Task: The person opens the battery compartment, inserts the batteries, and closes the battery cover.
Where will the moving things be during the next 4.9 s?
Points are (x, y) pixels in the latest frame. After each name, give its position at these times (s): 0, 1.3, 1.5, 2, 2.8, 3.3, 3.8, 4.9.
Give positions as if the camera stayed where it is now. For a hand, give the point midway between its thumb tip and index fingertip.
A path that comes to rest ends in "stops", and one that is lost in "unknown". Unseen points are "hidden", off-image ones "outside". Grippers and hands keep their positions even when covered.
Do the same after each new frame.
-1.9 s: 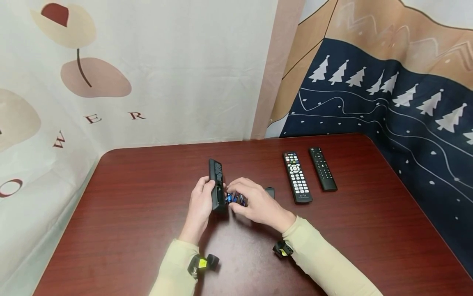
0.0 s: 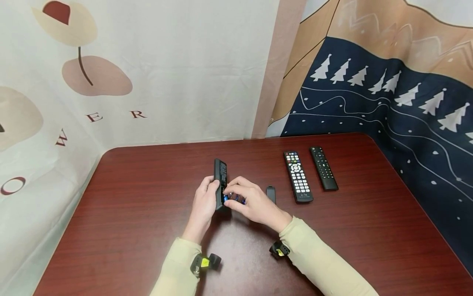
blue and black battery: (225, 197) (223, 194) (223, 194) (224, 195) (222, 196) (218, 196) stops
left hand: (212, 179) (211, 178) (212, 179) (214, 179) (210, 179) (206, 178) stops
right hand: (218, 199) (218, 196) (217, 197) (219, 199) (220, 193) (223, 190) (225, 188) (227, 196)

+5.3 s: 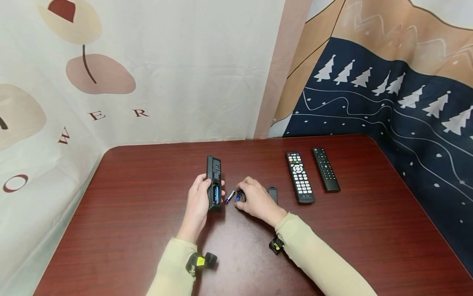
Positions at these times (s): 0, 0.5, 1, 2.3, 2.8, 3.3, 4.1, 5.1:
blue and black battery: (217, 195) (218, 195) (219, 195) (219, 195) (220, 196) (222, 196) (224, 197) (226, 200)

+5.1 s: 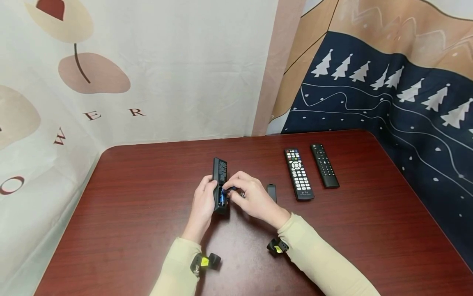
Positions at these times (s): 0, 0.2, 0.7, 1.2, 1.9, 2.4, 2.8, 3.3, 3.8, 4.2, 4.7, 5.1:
blue and black battery: (229, 190) (228, 191) (225, 193) (225, 195) (223, 197) (222, 197) (220, 198) stops

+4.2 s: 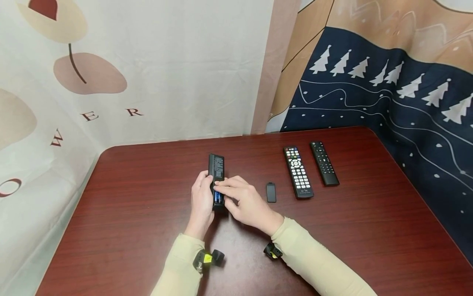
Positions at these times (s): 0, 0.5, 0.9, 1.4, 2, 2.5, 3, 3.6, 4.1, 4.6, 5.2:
right hand: (213, 192) (213, 192) (213, 191) (217, 193) (223, 191) (231, 190) (241, 189) (251, 188) (257, 190) (260, 192) (261, 193)

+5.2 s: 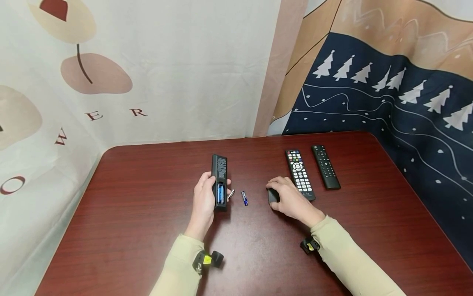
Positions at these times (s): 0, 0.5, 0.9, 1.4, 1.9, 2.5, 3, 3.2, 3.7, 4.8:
black battery cover: (273, 195) (272, 194) (267, 192) (262, 191) (257, 189) (250, 188) (243, 188) (241, 188) (237, 191) (231, 193)
right hand: (262, 195) (261, 194) (257, 192) (252, 190) (248, 188) (240, 187) (234, 188) (232, 189) (227, 191) (221, 193)

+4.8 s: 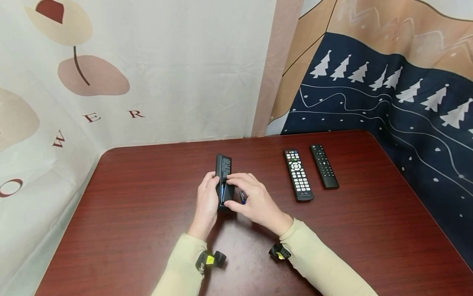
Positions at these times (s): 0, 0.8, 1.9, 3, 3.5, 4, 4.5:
black battery cover: (228, 193) (227, 193) (226, 194) (225, 194) (225, 195) (223, 194) (219, 196)

